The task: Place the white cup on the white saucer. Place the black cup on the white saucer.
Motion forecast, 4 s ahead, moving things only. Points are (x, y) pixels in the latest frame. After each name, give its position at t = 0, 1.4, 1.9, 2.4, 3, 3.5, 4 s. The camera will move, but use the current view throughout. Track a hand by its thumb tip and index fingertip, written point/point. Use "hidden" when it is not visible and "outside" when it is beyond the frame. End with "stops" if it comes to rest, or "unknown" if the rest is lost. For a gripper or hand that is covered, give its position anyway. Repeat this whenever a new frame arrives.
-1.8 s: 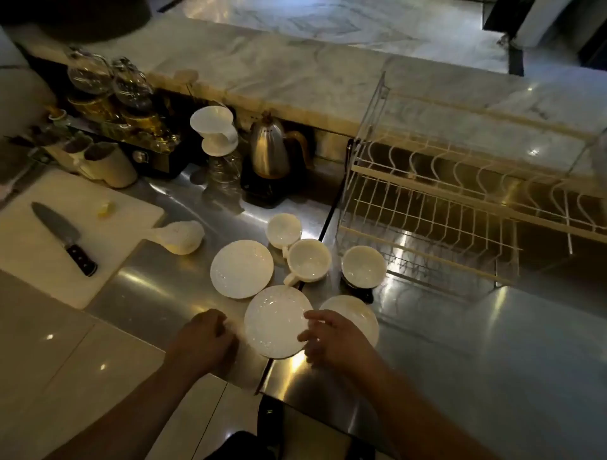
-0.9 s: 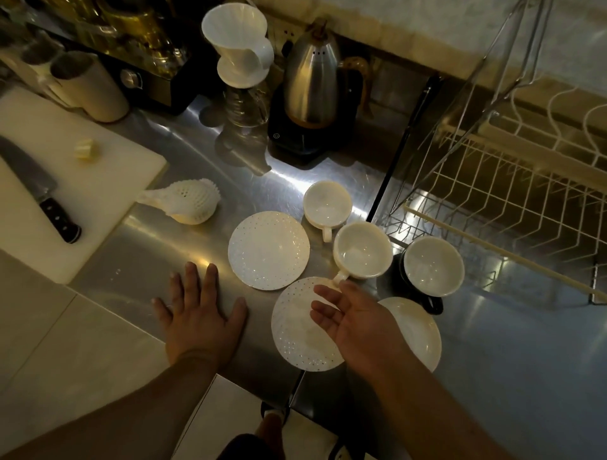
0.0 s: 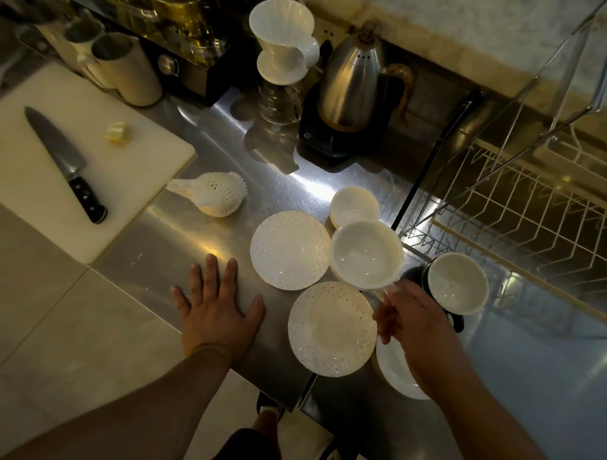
large white cup: (366, 255) (290, 241) stops
black cup with white inside: (455, 285) (455, 285) (455, 285) (455, 285) (409, 292) (338, 327) (334, 327)
right hand: (391, 291)/(378, 308) (321, 255)/(317, 268) (405, 301)/(402, 301) (452, 320)/(443, 325) (432, 330)/(422, 346) (370, 350)/(365, 364) (365, 350)/(361, 362)

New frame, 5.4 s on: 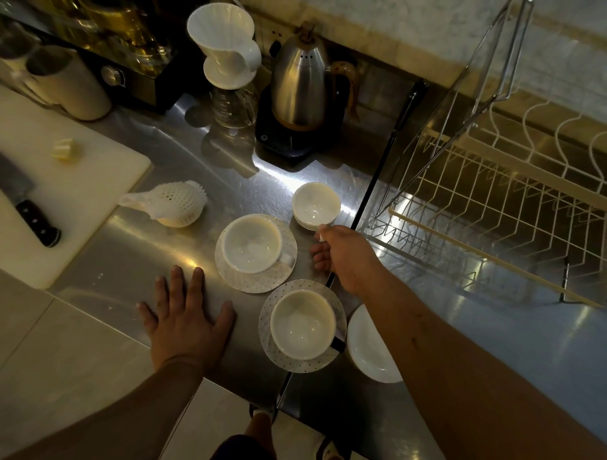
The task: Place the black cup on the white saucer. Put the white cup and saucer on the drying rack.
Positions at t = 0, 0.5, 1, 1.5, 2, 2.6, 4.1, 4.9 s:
large white cup: (252, 245) (252, 245) (252, 245) (252, 245) (252, 245) (252, 245) (254, 239) (329, 121)
small white cup: (316, 206) (341, 230) (384, 317) (395, 342) (398, 343) (401, 347) stops
white speckled saucer: (256, 255) (256, 255) (256, 255) (256, 255) (256, 255) (256, 255) (254, 252) (312, 164)
left hand: (226, 301)/(192, 269) (226, 300)/(192, 270) (225, 301)/(192, 271) (225, 301)/(192, 271) (225, 302)/(193, 271) (225, 302)/(193, 271) (225, 268)/(222, 266) (246, 159)/(250, 162)
right hand: (323, 228)/(314, 238) (367, 250)/(359, 264) (416, 331)/(413, 355) (425, 354)/(425, 374) (427, 353)/(420, 370) (430, 346)/(426, 345) (297, 244)/(295, 244) (398, 186)/(387, 185)

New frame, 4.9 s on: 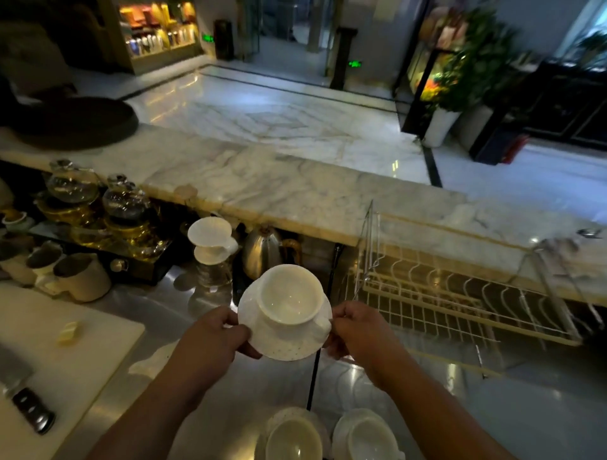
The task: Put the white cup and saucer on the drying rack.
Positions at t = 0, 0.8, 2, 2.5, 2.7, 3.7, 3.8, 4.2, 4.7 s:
large white cup: (290, 297) (458, 277) (470, 256) (478, 255) (487, 255) (462, 244) (456, 241) (434, 227) (419, 220)
white speckled saucer: (285, 321) (447, 301) (466, 270) (473, 270) (483, 270) (457, 258) (451, 254) (430, 241) (415, 232)
left hand: (246, 325)/(248, 326) (404, 299)/(399, 302) (445, 284)/(448, 283) (452, 284)/(449, 290) (461, 287)/(451, 282) (464, 303)/(450, 269) (458, 299)/(445, 265) (441, 279)/(425, 248) (434, 271)/(416, 239)
right hand: (334, 324)/(328, 324) (508, 314)/(496, 317) (497, 272)/(495, 271) (530, 270)/(516, 263) (542, 299)/(529, 281) (478, 310)/(476, 275) (472, 304)/(469, 270) (450, 285)/(449, 253) (434, 275)/(435, 246)

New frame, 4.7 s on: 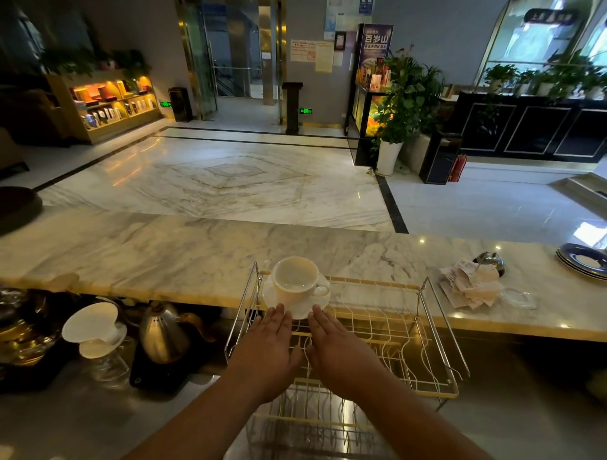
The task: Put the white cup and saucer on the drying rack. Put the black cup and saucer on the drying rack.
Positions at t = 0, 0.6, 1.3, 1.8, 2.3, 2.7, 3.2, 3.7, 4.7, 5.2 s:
black cup with white inside: hidden hidden outside outside outside outside (151, 425) (204, 356) (346, 313) (354, 317)
white saucer with dark speckles: outside outside outside outside outside outside outside (165, 408) (348, 340) (357, 340)
left hand: (302, 339)/(290, 303) (245, 403)/(248, 393) outside outside outside outside outside (160, 407)/(159, 401) (316, 352)/(312, 345) (325, 351)/(322, 347)
right hand: (306, 343)/(310, 308) (286, 399)/(280, 365) outside outside outside outside outside (246, 403)/(238, 405) (383, 353)/(377, 354) (389, 355)/(380, 355)

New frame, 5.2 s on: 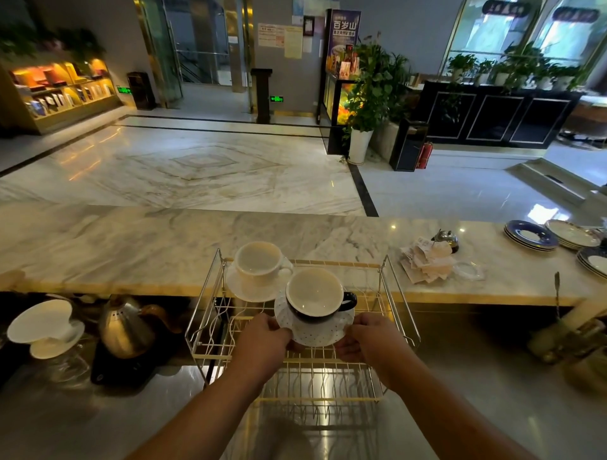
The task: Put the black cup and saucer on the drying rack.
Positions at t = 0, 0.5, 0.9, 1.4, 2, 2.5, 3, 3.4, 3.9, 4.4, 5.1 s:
black cup with white inside: (315, 296) (317, 299) (315, 302) (318, 302) (318, 304) (322, 302) (334, 290) (340, 284) (350, 273) (355, 268) (355, 268)
white saucer with dark speckles: (314, 315) (316, 318) (314, 320) (316, 320) (316, 321) (319, 317) (332, 306) (338, 299) (349, 287) (353, 282) (351, 282)
left hand: (287, 330)/(284, 327) (288, 335)/(286, 333) (288, 337)/(286, 336) (292, 334)/(289, 337) (297, 372)/(300, 330) (299, 375)/(304, 332) (321, 360)/(322, 319) (326, 349)/(326, 309) (341, 334)/(338, 298) (345, 328)/(342, 292) (321, 379)/(314, 332)
right hand: (348, 329)/(340, 329) (348, 332)/(343, 333) (348, 334)/(342, 335) (349, 335)/(346, 337) (315, 382)/(315, 336) (306, 391)/(318, 341) (320, 371)/(335, 326) (328, 358)/(339, 317) (340, 342)/(351, 306) (346, 332)/(355, 298) (323, 384)/(325, 339)

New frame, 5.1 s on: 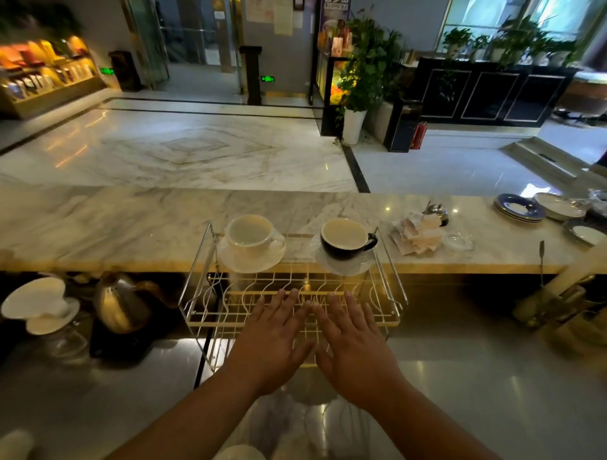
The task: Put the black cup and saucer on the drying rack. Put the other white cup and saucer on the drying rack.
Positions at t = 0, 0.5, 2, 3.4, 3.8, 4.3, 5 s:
small white cup: hidden outside outside (276, 341) (298, 289) (304, 279) (303, 278)
plain white saucer: hidden outside outside (271, 361) (296, 306) (303, 293) (301, 291)
left hand: (312, 339)/(304, 298) (237, 441)/(232, 391) outside (231, 367)/(227, 372) (259, 312)/(257, 315) (273, 301)/(270, 307) (275, 296)/(266, 294)
right hand: (313, 345)/(315, 304) (268, 452)/(268, 400) outside (314, 369)/(309, 370) (333, 314)/(329, 316) (333, 298)/(329, 300) (334, 294)/(335, 294)

